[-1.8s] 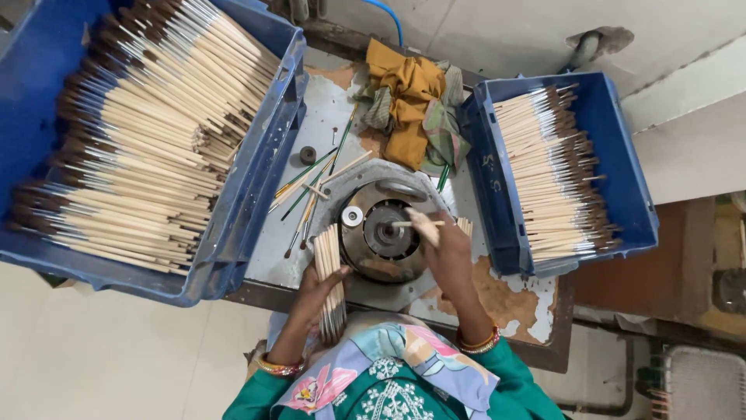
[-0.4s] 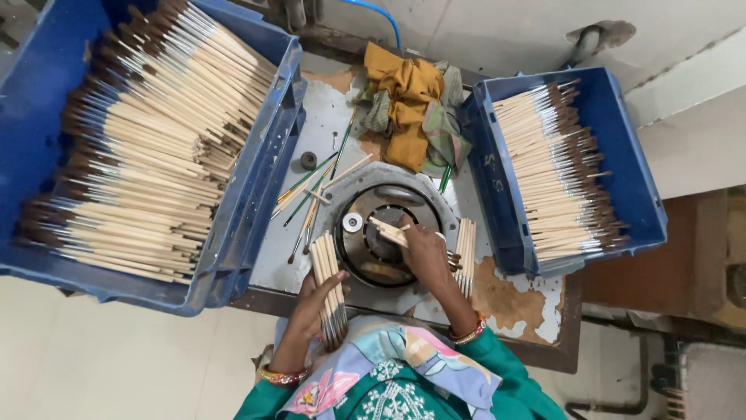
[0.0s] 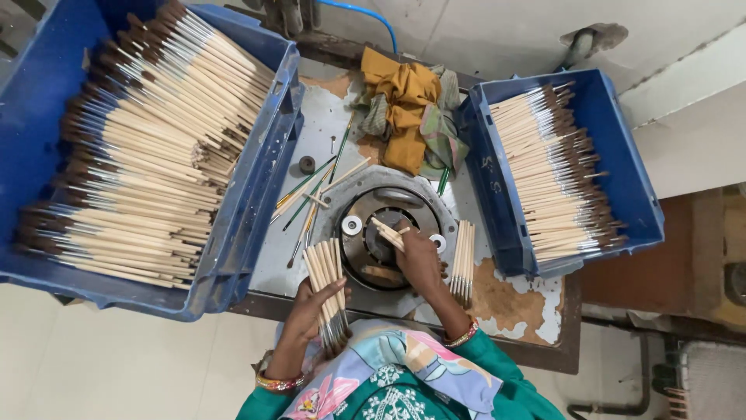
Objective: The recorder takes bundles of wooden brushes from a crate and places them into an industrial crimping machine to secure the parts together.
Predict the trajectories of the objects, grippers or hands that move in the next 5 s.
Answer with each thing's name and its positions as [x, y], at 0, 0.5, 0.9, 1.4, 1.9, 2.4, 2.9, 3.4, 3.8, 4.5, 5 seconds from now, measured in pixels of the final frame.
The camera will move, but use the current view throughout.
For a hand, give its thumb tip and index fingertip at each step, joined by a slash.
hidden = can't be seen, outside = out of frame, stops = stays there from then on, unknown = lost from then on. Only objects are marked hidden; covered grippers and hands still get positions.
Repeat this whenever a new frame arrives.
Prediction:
small bunch of wooden brushes: [399, 240] [413, 242] [397, 241] [378, 274] [398, 243] [403, 248] [403, 240] [397, 244] [391, 271] [397, 245] [413, 255]
left hand: [340, 284]/[339, 277] [348, 287]/[346, 278] [335, 279]/[332, 270] [358, 297]/[355, 282] [342, 285]/[342, 279] [345, 289]/[344, 279] [342, 281]/[342, 274] [339, 282]/[339, 275] [358, 293]/[357, 281] [340, 278]/[341, 272] [355, 286]/[352, 279]
right hand: [398, 245]/[401, 230] [403, 249]/[408, 237] [397, 245]/[401, 229] [374, 274]/[380, 262] [401, 252]/[399, 233] [397, 252]/[398, 234] [408, 248]/[407, 224] [394, 244]/[400, 231] [383, 277]/[388, 263] [395, 246]/[400, 233] [395, 267]/[400, 252]

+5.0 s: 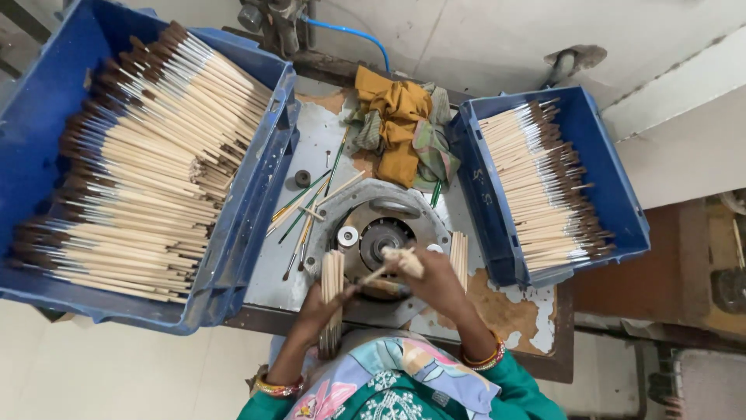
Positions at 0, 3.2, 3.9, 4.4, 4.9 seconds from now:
thick bundle of wooden brushes: hidden [80, 137] [88, 149] [260, 246] [351, 295]
left hand: [352, 296]/[348, 289] [110, 155]/[82, 120] [80, 105]/[46, 83] [260, 215]/[241, 187] [361, 284]/[357, 252]

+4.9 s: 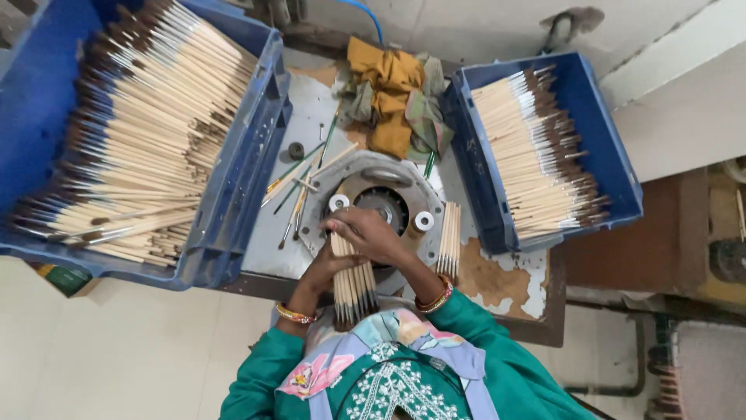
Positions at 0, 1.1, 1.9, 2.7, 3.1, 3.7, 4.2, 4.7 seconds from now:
thick bundle of wooden brushes: [351, 271] [325, 281] [332, 282] [328, 276] [346, 269] [316, 262] [324, 266] [321, 269]
small bunch of wooden brushes: hidden [394, 220] [410, 239] [391, 213] [374, 244] [388, 211] [385, 213] [422, 215]
left hand: [361, 260]/[358, 230] [338, 260]/[334, 245] [351, 268]/[343, 241] [342, 264]/[336, 240] [361, 271]/[348, 239] [331, 251]/[323, 233] [336, 256]/[326, 235] [336, 253]/[331, 240]
right hand: [332, 230]/[326, 222] [392, 223]/[394, 221] [401, 253]/[396, 252] [391, 218]/[389, 213] [363, 254]/[376, 242] [394, 218]/[394, 204] [388, 219]/[394, 216] [397, 231]/[397, 223]

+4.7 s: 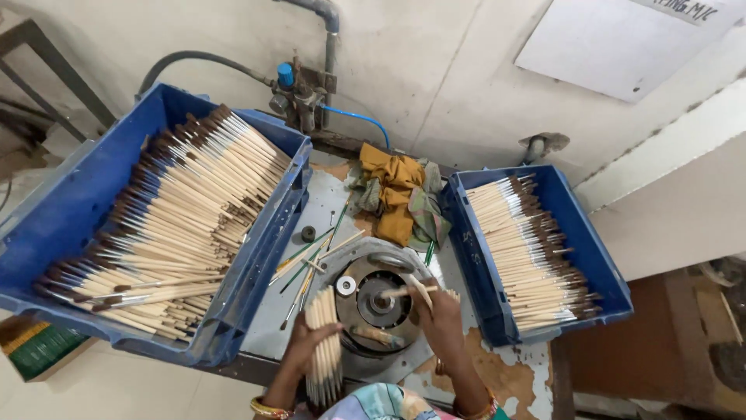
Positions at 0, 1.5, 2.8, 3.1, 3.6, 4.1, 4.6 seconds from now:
small bunch of wooden brushes: [423, 293] [391, 299] [385, 297] [382, 301] [388, 302] [392, 292] [388, 297]
left hand: [340, 330]/[335, 317] [337, 335]/[329, 319] [335, 335]/[332, 320] [351, 341]/[349, 316] [336, 324]/[331, 315] [341, 330]/[338, 319] [343, 333]/[338, 315]
right hand: [400, 308]/[400, 301] [394, 304]/[396, 291] [389, 302]/[391, 289] [376, 309]/[381, 298] [395, 304]/[393, 290] [391, 298]/[391, 286] [399, 304]/[399, 293]

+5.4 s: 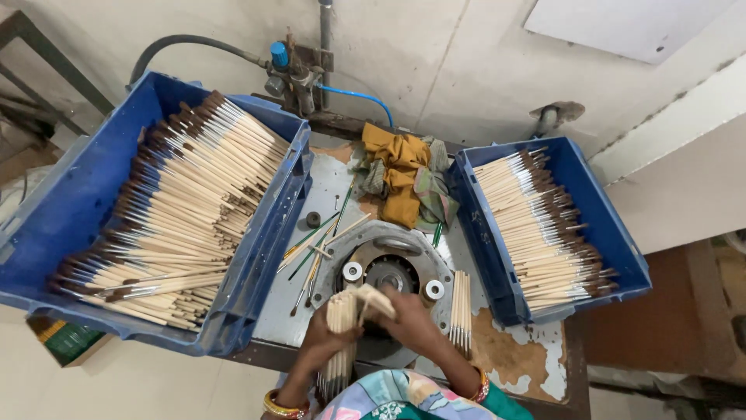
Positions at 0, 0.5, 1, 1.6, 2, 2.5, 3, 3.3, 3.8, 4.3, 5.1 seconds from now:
small bunch of wooden brushes: [378, 301] [389, 293] [392, 287] [397, 289] [391, 288] [394, 302] [393, 290] [394, 289] [400, 286] [392, 296] [401, 293]
left hand: [358, 335]/[355, 307] [338, 315]/[339, 310] [344, 328]/[340, 315] [343, 314]/[339, 310] [352, 329]/[346, 317] [357, 336]/[352, 308] [341, 318]/[337, 311] [350, 330]/[347, 314] [352, 323]/[349, 317] [348, 328]/[343, 320] [348, 320]/[343, 308]
right hand: [381, 310]/[387, 294] [399, 295]/[395, 274] [397, 292]/[397, 276] [402, 293]/[399, 274] [394, 290]/[397, 275] [384, 312]/[390, 304] [396, 297]/[397, 277] [396, 294]/[398, 280] [400, 297]/[399, 278] [394, 298]/[398, 278] [404, 299]/[404, 280]

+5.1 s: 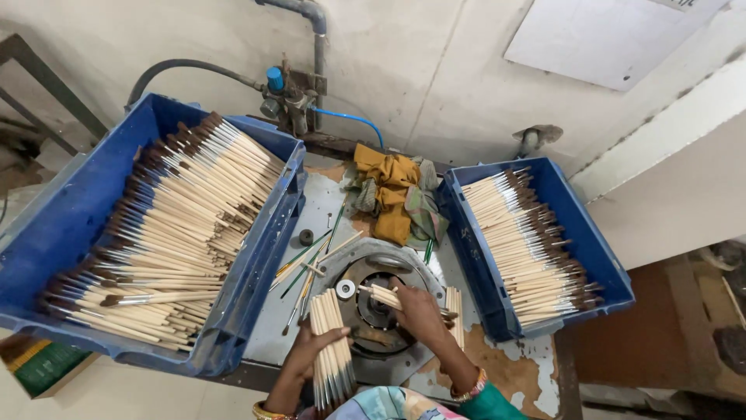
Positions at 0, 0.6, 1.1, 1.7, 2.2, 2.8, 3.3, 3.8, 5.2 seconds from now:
thick bundle of wooden brushes: [332, 349] [335, 349] [333, 343] [334, 354] [326, 357] [334, 353] [342, 358] [331, 366] [325, 359]
small bunch of wooden brushes: [396, 301] [389, 298] [406, 290] [394, 304] [446, 296] [537, 293] hidden hidden hidden
small bunch of wooden brushes: hidden hidden hidden hidden hidden hidden [386, 332] [394, 302] [395, 296]
left hand: [344, 329]/[339, 317] [346, 340]/[341, 329] [350, 335]/[341, 321] [343, 344]/[341, 338] [339, 342]/[335, 336] [346, 346]/[345, 337] [358, 349]/[351, 328] [337, 338]/[335, 331] [334, 336]/[332, 329]
right hand: [399, 307]/[399, 288] [390, 302]/[395, 286] [395, 306]/[401, 290] [393, 306]/[394, 289] [448, 288]/[451, 278] [514, 289]/[516, 270] [394, 318]/[392, 319] [396, 301]/[396, 297] [388, 300]/[392, 295]

